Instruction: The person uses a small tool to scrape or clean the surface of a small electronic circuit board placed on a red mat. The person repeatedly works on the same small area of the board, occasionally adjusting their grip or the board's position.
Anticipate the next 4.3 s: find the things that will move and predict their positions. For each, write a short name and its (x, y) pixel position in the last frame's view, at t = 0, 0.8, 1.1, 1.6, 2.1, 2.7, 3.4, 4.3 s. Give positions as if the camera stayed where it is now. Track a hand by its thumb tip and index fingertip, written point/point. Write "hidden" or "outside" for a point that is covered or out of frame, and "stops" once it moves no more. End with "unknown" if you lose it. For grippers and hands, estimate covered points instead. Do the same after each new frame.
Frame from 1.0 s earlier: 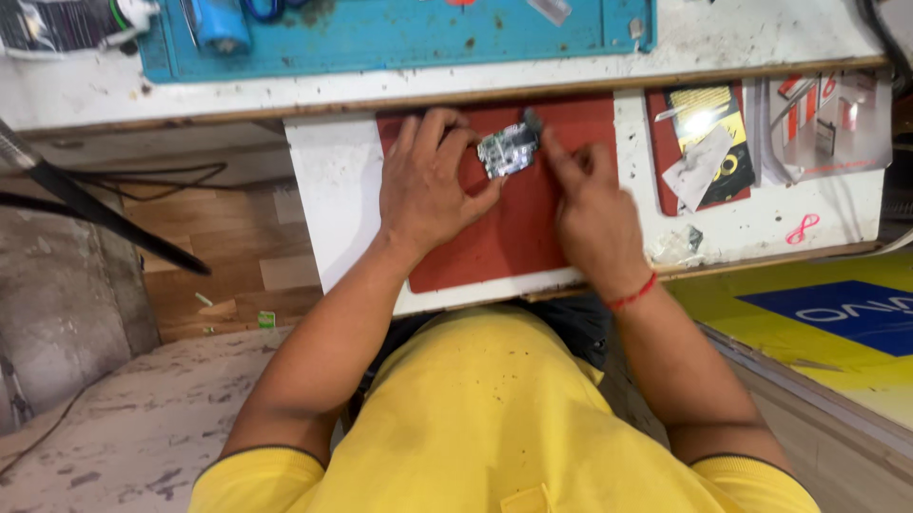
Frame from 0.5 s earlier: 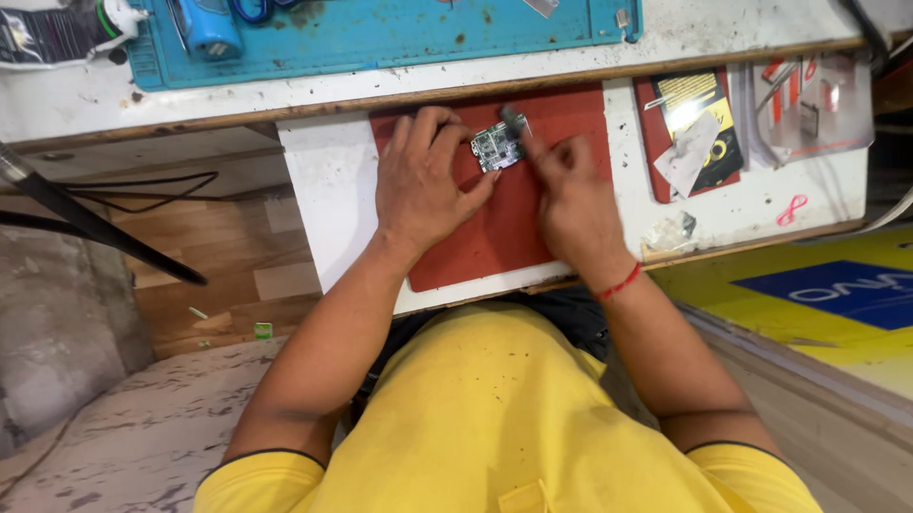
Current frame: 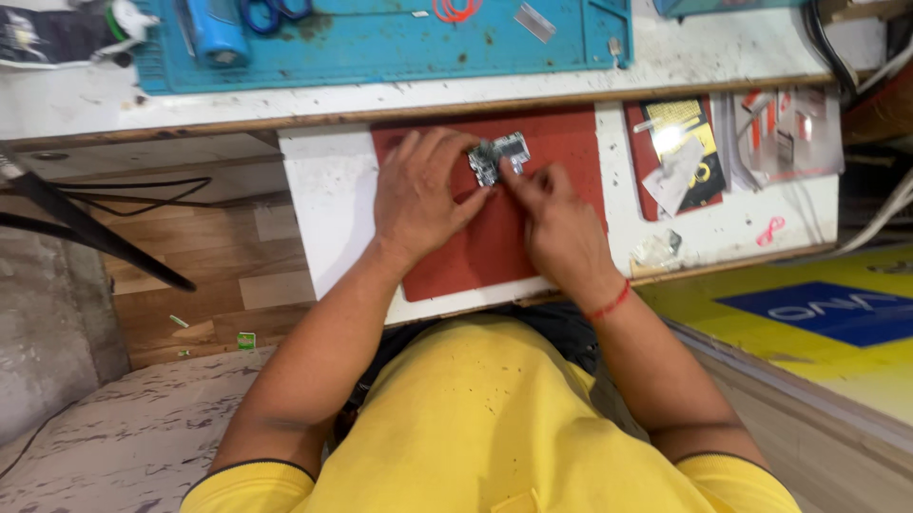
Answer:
small cleaning brush: (495, 158) (495, 171) (511, 170) (506, 167) (498, 172) (497, 145) (514, 140) (516, 150)
right hand: (537, 205)/(502, 163) (550, 202)/(511, 166) (556, 208)/(522, 164) (554, 213)/(520, 165) (558, 202)/(517, 166) (541, 193)/(506, 154) (543, 199)/(514, 158) (553, 196)/(525, 152)

